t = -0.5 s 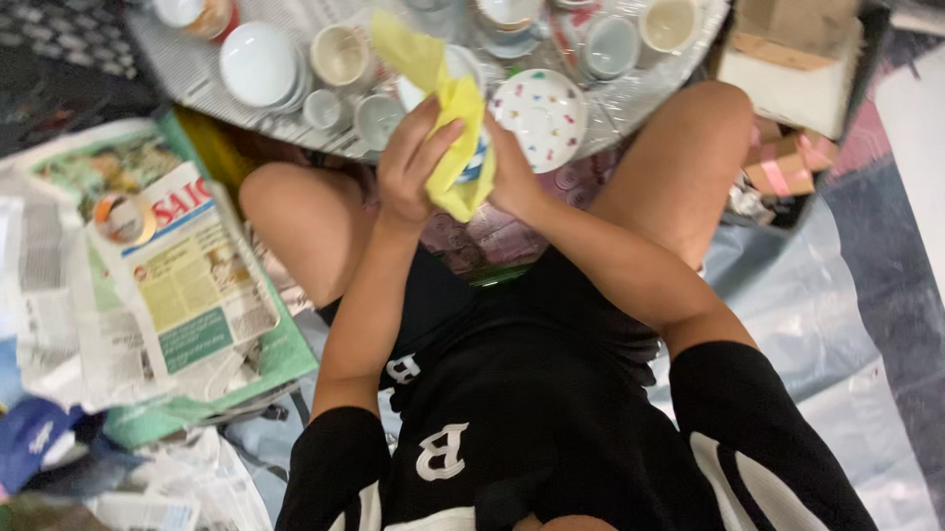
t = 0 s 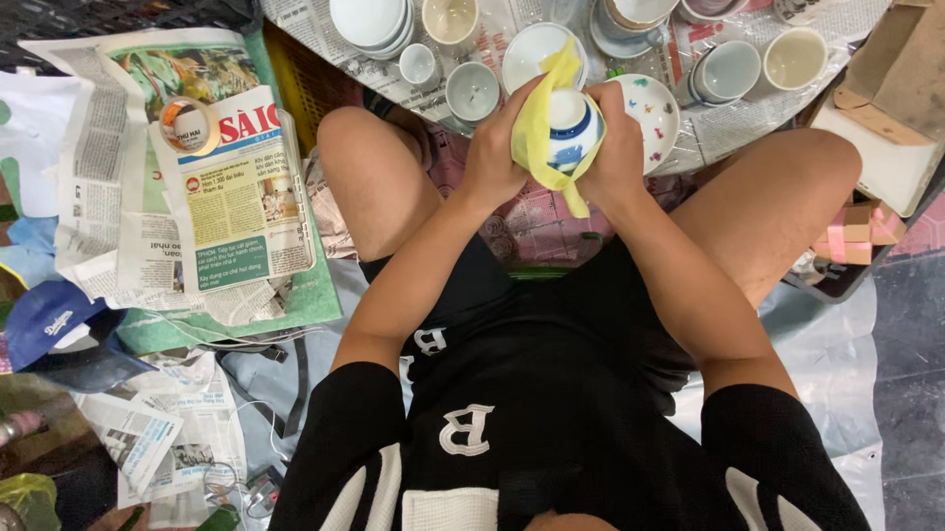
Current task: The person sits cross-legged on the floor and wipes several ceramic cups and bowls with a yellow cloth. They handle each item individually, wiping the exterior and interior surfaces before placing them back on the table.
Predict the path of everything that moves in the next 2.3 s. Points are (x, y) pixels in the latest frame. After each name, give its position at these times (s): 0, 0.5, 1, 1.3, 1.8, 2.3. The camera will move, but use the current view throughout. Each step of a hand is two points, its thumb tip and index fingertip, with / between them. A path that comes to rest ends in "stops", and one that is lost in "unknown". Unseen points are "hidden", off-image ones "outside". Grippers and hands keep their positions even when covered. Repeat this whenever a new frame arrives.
blue and white patterned ceramic cup: (570, 130) (563, 141) (540, 109) (545, 123) (561, 102) (540, 130)
yellow cloth: (537, 125) (549, 105) (520, 129) (521, 138) (501, 106) (499, 127)
left hand: (551, 137)/(543, 71) (550, 140)/(552, 96) (520, 116)/(517, 98) (531, 123)/(518, 93) (543, 140)/(520, 97) (541, 156)/(550, 131)
right hand: (547, 135)/(581, 99) (549, 151)/(545, 133) (564, 155)/(562, 102) (580, 132)/(555, 103) (597, 122)/(554, 100) (541, 165)/(554, 89)

